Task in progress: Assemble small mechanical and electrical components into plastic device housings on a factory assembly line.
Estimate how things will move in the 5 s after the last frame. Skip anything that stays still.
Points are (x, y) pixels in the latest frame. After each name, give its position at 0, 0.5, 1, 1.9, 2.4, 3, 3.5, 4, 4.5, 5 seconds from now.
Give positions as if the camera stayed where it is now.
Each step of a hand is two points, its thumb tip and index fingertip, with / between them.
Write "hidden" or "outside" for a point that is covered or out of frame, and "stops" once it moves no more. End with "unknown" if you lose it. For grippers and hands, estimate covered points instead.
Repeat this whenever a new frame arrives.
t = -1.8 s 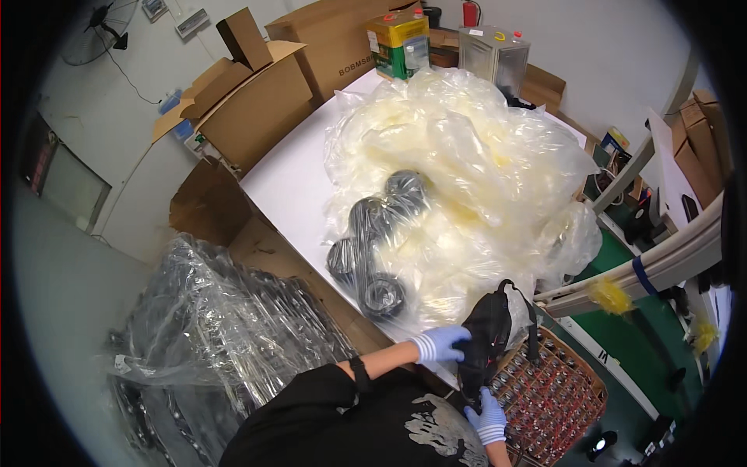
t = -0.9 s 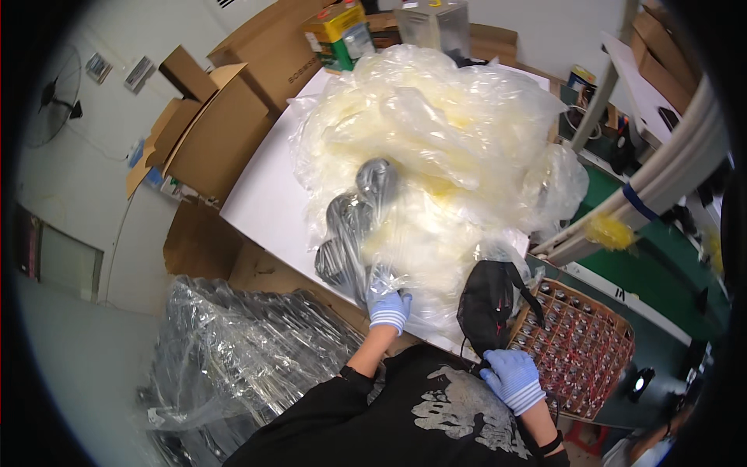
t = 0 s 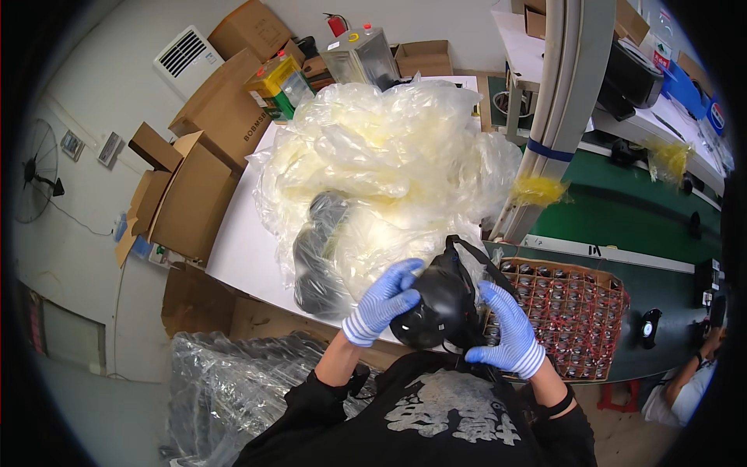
black plastic housing half: (444, 302) (479, 340) (479, 411) (477, 369) (471, 358) (466, 362) (471, 363) (474, 366) (467, 369) (462, 367)
black plastic housing half: (416, 320) (460, 324) (430, 408) (440, 380) (444, 374) (439, 379) (443, 383) (441, 385) (438, 387) (433, 385)
left hand: (417, 294)/(416, 263) (435, 309)/(460, 300) (457, 373)/(477, 361) (458, 344)/(454, 346) (455, 345)/(449, 344) (454, 348)/(448, 346) (461, 351)/(445, 349) (457, 353)/(445, 351) (453, 354)/(445, 351) (452, 347)/(445, 348)
right hand: (469, 348)/(483, 293) (504, 343)/(502, 296) (482, 400)/(455, 364) (484, 410)/(497, 370) (496, 377)/(491, 359) (487, 381)/(489, 368) (485, 372)/(485, 363) (487, 392)/(495, 359) (475, 379)/(485, 368) (465, 383)/(480, 361)

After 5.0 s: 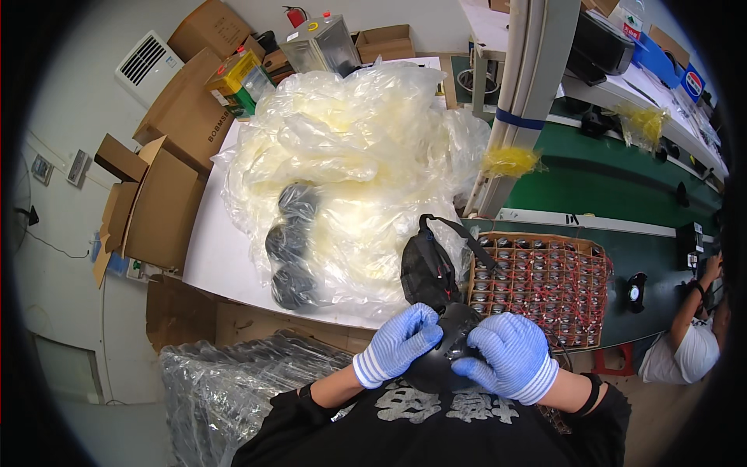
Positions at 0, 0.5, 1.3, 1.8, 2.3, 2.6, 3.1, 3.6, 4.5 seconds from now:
black plastic housing half: (453, 349) (455, 349) (447, 361) (472, 364) (451, 343) (437, 333) (456, 348) (484, 387) (585, 275)
black plastic housing half: (425, 370) (423, 367) (420, 365) (436, 357) (420, 352) (408, 343) (422, 351) (430, 391) (430, 297)
strip of yellowish clear tape: hidden hidden (449, 352) (479, 332) (556, 197) (524, 167) hidden hidden hidden
left hand: (439, 329)/(432, 331) (437, 326)/(432, 330) (448, 314)/(452, 315) (457, 308)/(478, 308) (417, 324)/(433, 303) (405, 313)/(411, 294) (429, 315)/(440, 296) (467, 363)/(454, 345) (449, 296)/(428, 293)
right hand: (458, 365)/(470, 341) (467, 352)/(473, 340) (461, 362)/(467, 351) (475, 309)/(486, 306) (565, 173)/(562, 191) (543, 152)/(537, 162) (475, 304)/(466, 276) (470, 380)/(463, 359) (569, 307)/(594, 315)

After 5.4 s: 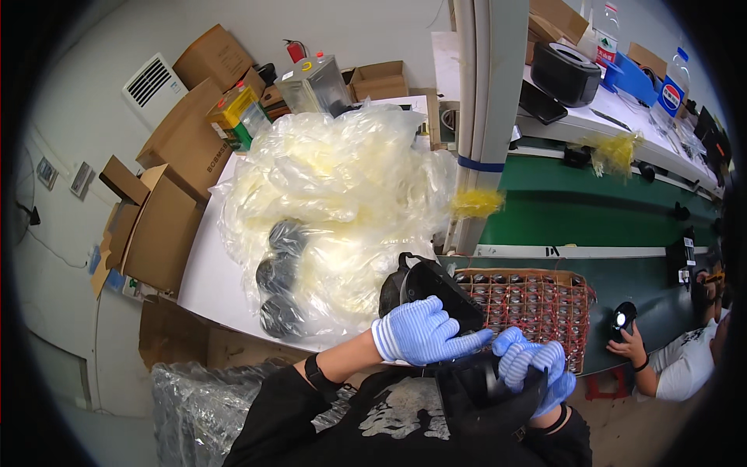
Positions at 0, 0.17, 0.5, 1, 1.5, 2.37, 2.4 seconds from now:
black plastic housing half: (488, 397) (501, 370) (541, 271) (538, 300) (545, 300) stops
black plastic housing half: (444, 298) (444, 315) (465, 334) (450, 345) (460, 352) (475, 314) (483, 302)
small clear plastic film: hidden hidden (492, 359) (437, 323) (441, 307) (434, 353) (434, 358)
left hand: (451, 339)/(482, 327) (454, 357)/(466, 343) (477, 373)/(472, 367) (425, 304)/(436, 322) (433, 301)/(445, 315) (436, 367)/(410, 363) (436, 370)/(410, 366)
right hand: (543, 384)/(524, 374) (519, 338)/(516, 341) (595, 267)/(569, 261) (522, 323)/(528, 320) (462, 366)/(466, 343) (455, 353)/(470, 334) (460, 342)/(482, 326)

